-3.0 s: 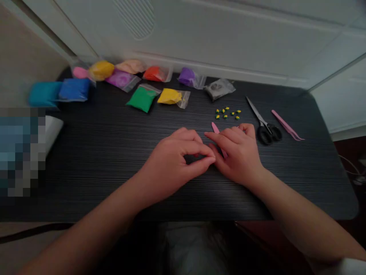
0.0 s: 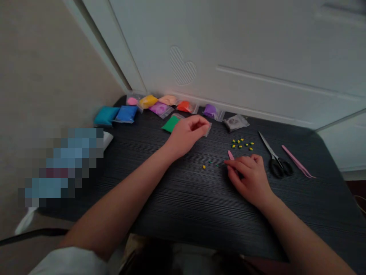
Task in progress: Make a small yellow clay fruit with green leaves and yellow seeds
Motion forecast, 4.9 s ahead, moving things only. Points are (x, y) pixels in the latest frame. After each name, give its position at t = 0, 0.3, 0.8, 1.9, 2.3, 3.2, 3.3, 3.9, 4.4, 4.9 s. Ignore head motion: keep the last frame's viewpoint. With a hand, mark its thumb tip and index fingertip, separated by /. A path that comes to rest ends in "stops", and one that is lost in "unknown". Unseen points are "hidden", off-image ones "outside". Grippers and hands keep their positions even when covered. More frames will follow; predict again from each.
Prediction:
left hand: (211, 128)/(212, 128) (207, 153)/(208, 153) (206, 154)/(209, 155) stops
right hand: (230, 169)/(224, 165) (224, 170)/(220, 166) (223, 169)/(219, 165) (223, 174)/(218, 168) stops

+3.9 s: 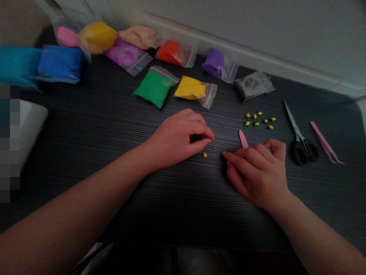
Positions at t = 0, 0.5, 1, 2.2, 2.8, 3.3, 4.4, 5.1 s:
right hand: (230, 166)/(225, 156) (228, 166)/(223, 157) (229, 166)/(225, 157) (231, 164)/(227, 157) (230, 164)/(224, 154) (232, 163)/(225, 156) (231, 162)/(226, 156) (230, 158)/(225, 152)

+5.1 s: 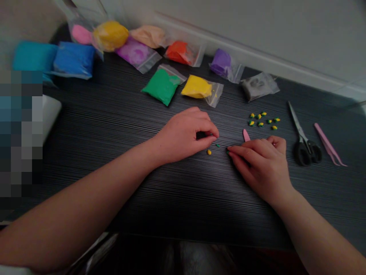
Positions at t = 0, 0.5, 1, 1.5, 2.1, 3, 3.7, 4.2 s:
small green clay leaf: (227, 150) (227, 151) (232, 144) (225, 142) (225, 143) (235, 149) (223, 153) (223, 153)
left hand: (215, 139)/(217, 139) (214, 138)/(217, 139) (219, 141)/(222, 138) (219, 144)/(222, 140) (220, 144)/(224, 143) (227, 151)/(232, 137) (226, 144)/(227, 146) (214, 133)/(221, 130)
right hand: (234, 156)/(229, 150) (234, 158)/(230, 152) (237, 149)/(231, 146) (230, 149)/(223, 146) (229, 150)/(222, 148) (241, 152)/(232, 149) (227, 158)/(220, 156) (227, 157)/(220, 155)

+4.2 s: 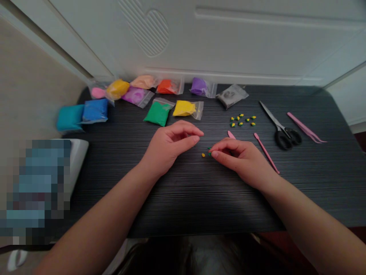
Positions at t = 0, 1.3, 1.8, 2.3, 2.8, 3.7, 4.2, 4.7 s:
small green clay leaf: (210, 152) (212, 152) (212, 152) (214, 154) (214, 153) (214, 155) (215, 150) (219, 144)
left hand: (199, 138)/(203, 135) (186, 126)/(185, 126) (138, 145)/(141, 146) outside outside outside unknown
right hand: (213, 154)/(209, 155) (215, 153)/(211, 154) (216, 154)/(212, 154) (217, 156)/(214, 154) (217, 156)/(217, 152) (218, 157)/(216, 155) (218, 153)/(214, 152) (223, 145)/(218, 145)

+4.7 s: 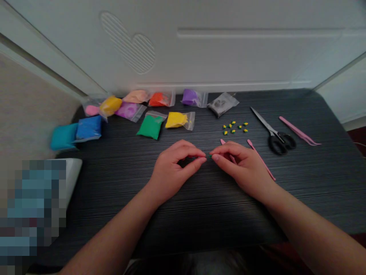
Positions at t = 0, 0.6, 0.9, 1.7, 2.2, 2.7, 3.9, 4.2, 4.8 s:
small yellow clay ball: hidden hidden hidden hidden hidden hidden (198, 167) (207, 169) (204, 165)
left hand: (202, 160)/(205, 157) (201, 160)/(204, 156) (203, 162)/(205, 158) (209, 166)/(210, 165) (211, 165)/(213, 165) (208, 164)/(209, 164) (197, 169)/(199, 168) (206, 172)/(206, 170) (205, 170)/(202, 165)

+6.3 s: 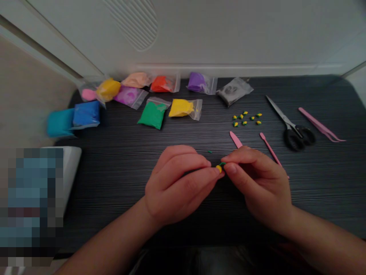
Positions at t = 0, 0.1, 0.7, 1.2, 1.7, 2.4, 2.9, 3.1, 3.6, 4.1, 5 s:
small yellow clay ball: (218, 168) (219, 168) (218, 167) (210, 155) (215, 160) (215, 160) (213, 155) (213, 156) (214, 157) stops
small green clay leaf: (222, 164) (222, 164) (221, 165) (213, 153) (218, 160) (218, 163) (219, 162) (218, 162) (217, 161) stops
left hand: (214, 173)/(219, 175) (213, 173)/(218, 175) (214, 175)/(220, 173) (211, 162)/(210, 156) (216, 167)/(212, 160) (218, 166)/(216, 160) (214, 159)/(213, 153) (215, 159)/(213, 154) (215, 160)/(214, 156) (215, 160)/(214, 156) (217, 163)/(216, 159)
right hand: (225, 171)/(221, 163) (225, 171)/(221, 163) (225, 171)/(220, 167) (229, 158)/(223, 156) (225, 164)/(219, 157) (223, 169)/(218, 164) (223, 168)/(220, 164) (222, 167)/(219, 163) (221, 167)/(218, 163) (221, 166)/(219, 166) (221, 165)/(217, 160)

